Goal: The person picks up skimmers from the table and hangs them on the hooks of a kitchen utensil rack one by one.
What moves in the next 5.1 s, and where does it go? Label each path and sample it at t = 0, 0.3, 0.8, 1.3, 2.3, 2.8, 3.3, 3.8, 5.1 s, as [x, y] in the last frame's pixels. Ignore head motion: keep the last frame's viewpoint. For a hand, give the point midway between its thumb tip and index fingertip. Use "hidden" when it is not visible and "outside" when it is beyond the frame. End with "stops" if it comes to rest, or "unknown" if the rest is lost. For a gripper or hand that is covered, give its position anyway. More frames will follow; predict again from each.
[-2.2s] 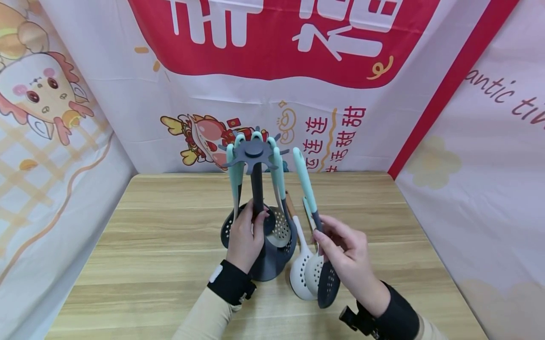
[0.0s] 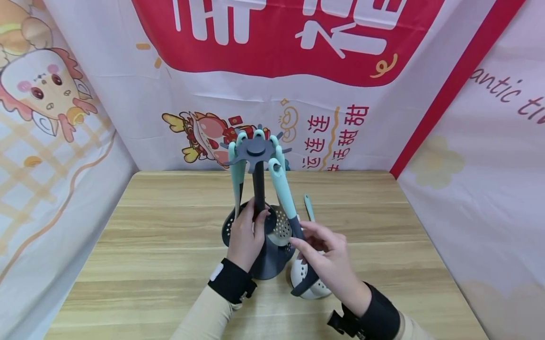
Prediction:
dark gray skimmer with mint handle: [296, 227] [292, 225] [285, 222] [282, 221] [279, 221] stops
right hand: [289, 232] [284, 232] [281, 229] [277, 227] [283, 225] [289, 222] [301, 220] [308, 224] [316, 235]

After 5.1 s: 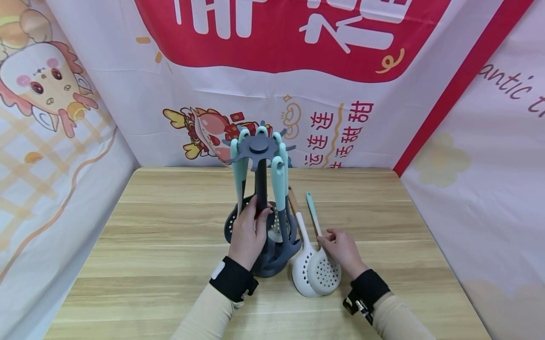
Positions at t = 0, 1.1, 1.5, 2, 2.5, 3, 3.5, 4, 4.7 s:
white skimmer with mint handle: [320, 235] [320, 235] [320, 235] [320, 235] [319, 234] [320, 235] [327, 229] [330, 225] [324, 219]
right hand: [319, 234] [314, 237] [311, 241] [312, 240] [312, 239] [312, 239] [318, 231] [322, 227] [316, 223]

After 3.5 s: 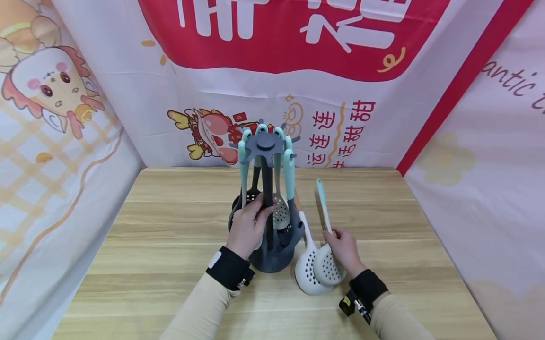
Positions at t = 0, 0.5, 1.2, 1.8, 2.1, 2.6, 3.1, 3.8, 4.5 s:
white skimmer with mint handle: [329, 227] [332, 223] [326, 216] [326, 216] [325, 214] [327, 214] [329, 211] [333, 209] [336, 209]
right hand: [321, 230] [324, 226] [318, 222] stops

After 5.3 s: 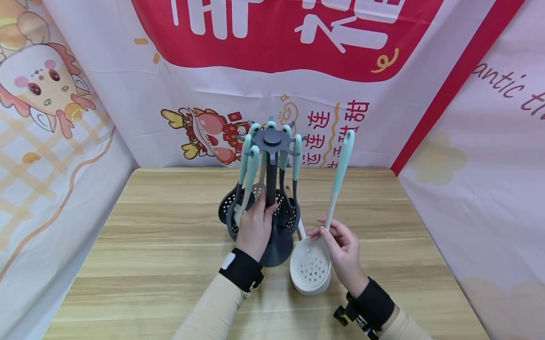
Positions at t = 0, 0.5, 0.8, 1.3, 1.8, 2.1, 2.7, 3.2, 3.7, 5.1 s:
white skimmer with mint handle: [331, 210] [327, 213] [324, 215] [317, 219] [315, 218] [315, 218] [314, 217] [314, 217] [312, 215] [298, 213]
right hand: [315, 224] [312, 227] [309, 229] [305, 228] [304, 229] [306, 228] [306, 229] [307, 229] [307, 229] [289, 224]

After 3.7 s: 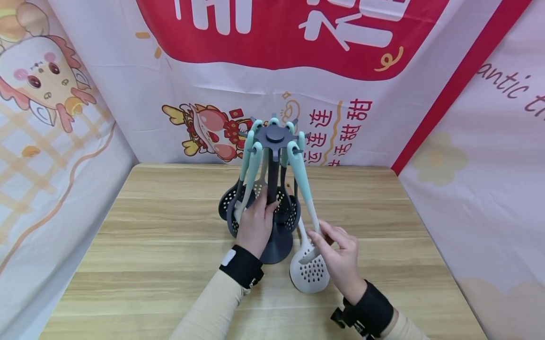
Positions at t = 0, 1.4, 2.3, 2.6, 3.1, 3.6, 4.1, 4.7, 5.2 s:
white skimmer with mint handle: [313, 213] [299, 211] [295, 210] stops
right hand: [308, 227] [290, 222] [284, 219] [282, 220] [282, 216] [283, 215] [279, 220] [294, 215] [306, 218]

